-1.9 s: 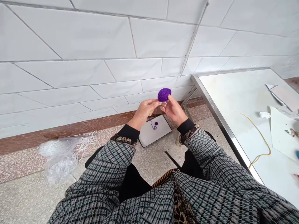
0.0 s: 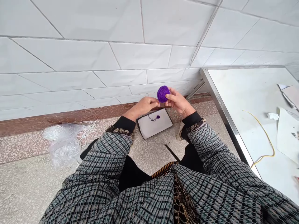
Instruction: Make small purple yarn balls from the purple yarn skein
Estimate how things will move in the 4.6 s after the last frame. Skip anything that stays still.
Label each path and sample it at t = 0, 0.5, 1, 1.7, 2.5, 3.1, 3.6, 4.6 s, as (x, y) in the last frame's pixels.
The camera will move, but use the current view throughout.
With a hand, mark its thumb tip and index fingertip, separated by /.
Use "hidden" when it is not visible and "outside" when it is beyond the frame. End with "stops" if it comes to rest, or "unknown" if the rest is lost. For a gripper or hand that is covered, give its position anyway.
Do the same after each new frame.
large purple yarn ball: (163, 94) (161, 111) (166, 99) (167, 101) (165, 107) (169, 95) (165, 102) (169, 96)
small purple yarn remnant: (158, 117) (158, 117) (158, 117) (156, 114) (157, 119) (156, 129) (153, 133) (154, 132)
left hand: (160, 104)/(159, 108) (157, 101)/(156, 105) (160, 105)/(160, 109) (161, 106)/(161, 110) (158, 102)/(158, 105) (164, 109)/(163, 113) (158, 99)/(160, 102) (164, 103)/(164, 107)
right hand: (162, 96)/(163, 91) (162, 113)/(159, 107) (164, 102)/(167, 96) (165, 104)/(166, 98) (166, 110)/(164, 104) (166, 96)/(169, 91) (163, 102)/(163, 100) (165, 97)/(170, 92)

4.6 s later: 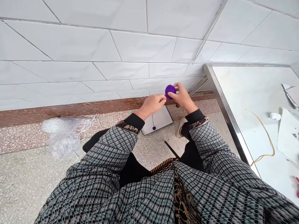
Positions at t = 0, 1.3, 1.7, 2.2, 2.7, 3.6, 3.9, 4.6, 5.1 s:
large purple yarn ball: (171, 92) (173, 85) (165, 108) (170, 93) (164, 90) (156, 91) (160, 91) (161, 94) (164, 89)
small purple yarn remnant: (154, 128) (166, 117) (170, 121) (165, 122) (166, 120) (148, 129) (153, 129) (165, 122) (165, 126)
left hand: (165, 99)/(165, 103) (164, 106)/(163, 110) (157, 97)/(158, 100) (163, 111)/(163, 115) (159, 100)/(160, 104) (150, 98)/(151, 102) (156, 104)/(156, 108) (157, 104)/(156, 108) (156, 101)/(155, 105)
right hand: (166, 93)/(171, 89) (169, 86)/(172, 87) (166, 112)/(163, 108) (166, 93)/(170, 91) (162, 88)/(163, 88) (154, 90)/(155, 90) (157, 93)/(161, 87) (159, 96)/(162, 91) (161, 88)/(163, 85)

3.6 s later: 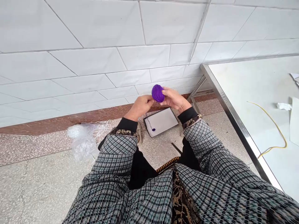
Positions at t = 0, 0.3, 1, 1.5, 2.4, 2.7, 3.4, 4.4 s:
large purple yarn ball: (158, 93) (162, 93) (164, 96) (165, 91) (163, 94) (163, 94) (163, 94) (165, 99)
small purple yarn remnant: (153, 129) (158, 129) (169, 121) (169, 125) (168, 126) (168, 127) (164, 125) (155, 133)
left hand: (153, 101)/(155, 104) (159, 105)/(159, 109) (160, 105)/(160, 109) (159, 103)/(159, 106) (161, 104)/(161, 108) (160, 106)/(161, 109) stops
right hand: (156, 92)/(157, 92) (160, 95)/(163, 90) (162, 98)/(165, 93) (162, 90)/(164, 87) (159, 93)/(162, 92) unknown

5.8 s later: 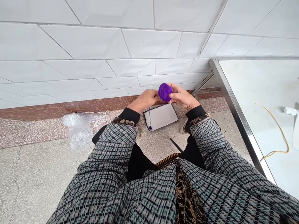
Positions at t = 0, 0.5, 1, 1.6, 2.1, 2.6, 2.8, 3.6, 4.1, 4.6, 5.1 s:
large purple yarn ball: (165, 92) (163, 102) (169, 90) (165, 95) (167, 100) (166, 96) (169, 87) (170, 88) (167, 92) (164, 105) (170, 88)
small purple yarn remnant: (150, 128) (149, 124) (153, 123) (155, 115) (154, 116) (156, 119) (155, 120) (156, 114) (157, 111) (164, 119) (154, 123)
left hand: (161, 97)/(161, 101) (157, 92)/(157, 96) (164, 105)/(164, 109) (160, 96)/(161, 99) (160, 99)/(160, 102) (162, 97)/(162, 101) (165, 105)/(165, 109) (165, 105)/(164, 109) (158, 95)/(158, 99) (158, 96)/(159, 99) (165, 108)/(164, 111)
right hand: (166, 97)/(165, 89) (164, 106)/(164, 99) (165, 92)/(168, 87) (163, 96)/(163, 92) (162, 101)/(165, 96) (166, 97)/(163, 91) (165, 87)/(170, 85) (166, 86)/(170, 86) (166, 93)/(165, 88) (165, 107)/(163, 101) (167, 88)/(172, 86)

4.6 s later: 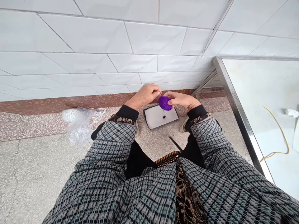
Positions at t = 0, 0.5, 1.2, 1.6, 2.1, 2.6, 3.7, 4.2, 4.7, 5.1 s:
large purple yarn ball: (165, 103) (172, 86) (170, 85) (167, 93) (166, 98) (170, 90) (167, 96) (169, 90) (172, 84) (168, 95)
small purple yarn remnant: (164, 117) (154, 121) (151, 117) (156, 114) (153, 120) (152, 126) (152, 111) (154, 115) (153, 119) (155, 120)
left hand: (159, 93)/(160, 97) (165, 106)/(165, 109) (165, 101)/(164, 105) (164, 103)/(165, 106) (158, 92)/(159, 96) (164, 102)/(164, 106) (157, 90)/(158, 93) (163, 100)/(164, 103) (164, 102)/(164, 106) (161, 96)/(162, 99)
right hand: (166, 105)/(164, 99) (168, 86)/(174, 85) (168, 86)/(172, 84) (165, 94)/(169, 89) (163, 98)/(164, 94) (166, 92)/(172, 87) (167, 98)/(165, 93) unknown

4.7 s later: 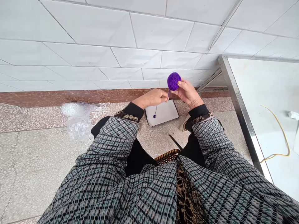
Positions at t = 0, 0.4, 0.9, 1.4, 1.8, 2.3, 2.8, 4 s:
large purple yarn ball: (174, 82) (170, 93) (175, 83) (169, 97) (174, 81) (167, 113) (186, 85) (179, 88)
small purple yarn remnant: (154, 116) (156, 118) (158, 117) (157, 120) (154, 121) (160, 125) (159, 122) (159, 123)
left hand: (166, 100)/(165, 103) (163, 93)/(163, 96) (167, 98)/(167, 101) (160, 88)/(161, 91) (165, 100)/(164, 104) (157, 94)/(159, 97) (160, 108)/(158, 112) (168, 108)/(166, 112)
right hand: (173, 81)/(174, 80) (166, 93)/(169, 89) (170, 80)/(174, 81) (167, 98)/(165, 93) (171, 80)/(175, 79) (169, 116)/(163, 108) (189, 84)/(186, 81) (178, 84)/(180, 87)

